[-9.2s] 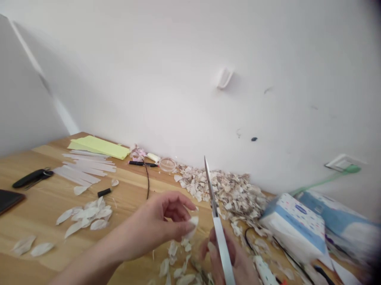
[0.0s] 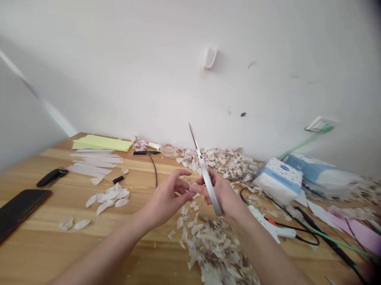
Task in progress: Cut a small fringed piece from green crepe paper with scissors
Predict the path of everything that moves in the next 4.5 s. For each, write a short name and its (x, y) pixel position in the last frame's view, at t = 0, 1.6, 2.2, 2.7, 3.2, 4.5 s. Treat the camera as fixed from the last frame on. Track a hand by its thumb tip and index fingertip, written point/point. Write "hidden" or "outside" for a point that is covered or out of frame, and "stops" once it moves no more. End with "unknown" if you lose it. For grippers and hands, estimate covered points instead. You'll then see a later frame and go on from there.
silver scissors: (201, 160) (246, 145) (239, 152) (215, 190) (210, 180) hidden
white paper petal: (193, 191) hidden hidden hidden (204, 193) (204, 193)
right hand: (189, 188)/(199, 179) (233, 170)/(245, 170) (226, 182)/(239, 177) (210, 192)/(214, 196) (208, 189)/(210, 188) unknown

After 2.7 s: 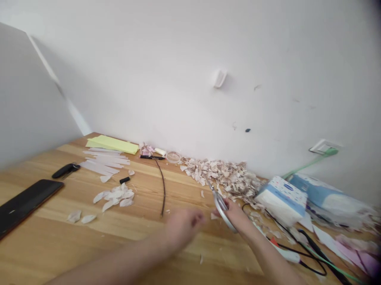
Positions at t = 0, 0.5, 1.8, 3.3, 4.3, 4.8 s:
silver scissors: (217, 200) (212, 190) hidden (187, 200) (203, 215) (203, 215)
yellow crepe paper: (113, 144) (113, 144) (113, 144) (112, 140) (159, 174) (170, 182)
left hand: (206, 231)/(206, 224) (165, 186)/(164, 181) (187, 201)/(203, 206) (121, 143)/(122, 137) (151, 138)/(153, 132) (126, 132)/(126, 128)
right hand: (213, 202)/(216, 206) (210, 199)/(212, 199) unknown

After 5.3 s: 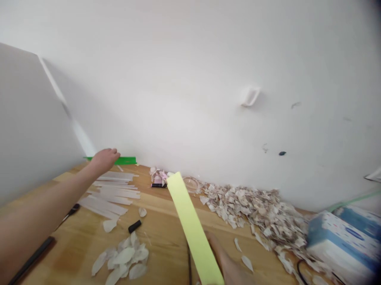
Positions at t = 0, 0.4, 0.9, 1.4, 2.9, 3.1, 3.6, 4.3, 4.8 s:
green crepe paper: (119, 161) (106, 156) outside hidden hidden outside outside outside outside
yellow crepe paper: (193, 230) (137, 179) (109, 185) stops
left hand: (123, 155)/(124, 150) (105, 145)/(110, 135) outside/(197, 260) outside outside outside outside outside outside
right hand: outside/(195, 239) (144, 188)/(158, 164) (202, 271)/(202, 260) outside outside outside outside outside outside

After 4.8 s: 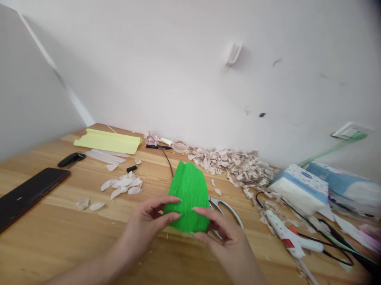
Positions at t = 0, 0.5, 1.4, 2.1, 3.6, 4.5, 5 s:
green crepe paper: (189, 197) (188, 196) (195, 175) (197, 178) (200, 224) (204, 227) (206, 228)
left hand: (181, 216)/(180, 204) (184, 224)/(182, 209) (192, 180)/(190, 176) (192, 179)/(188, 179) (205, 196)/(188, 220) (200, 205)/(191, 224) (202, 203)/(189, 224)
right hand: (196, 230)/(194, 210) (201, 224)/(197, 214) (209, 184)/(205, 177) (211, 184)/(207, 184) (206, 190)/(208, 200) (204, 196)/(204, 204) (203, 195)/(205, 205)

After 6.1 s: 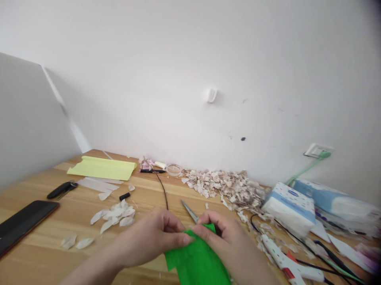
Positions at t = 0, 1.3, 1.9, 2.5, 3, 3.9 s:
green crepe paper: (198, 258) (191, 263) (190, 262) (195, 259) (200, 257) (201, 254)
left hand: (194, 240)/(183, 257) (199, 239)/(188, 250) (197, 230)/(188, 240) (189, 228)/(174, 248) (192, 234)/(179, 251) (188, 222)/(190, 233)
right hand: (193, 225)/(198, 235) (194, 226)/(206, 244) (194, 220)/(206, 243) (200, 220)/(203, 234) (203, 219)/(209, 233) (207, 212)/(210, 225)

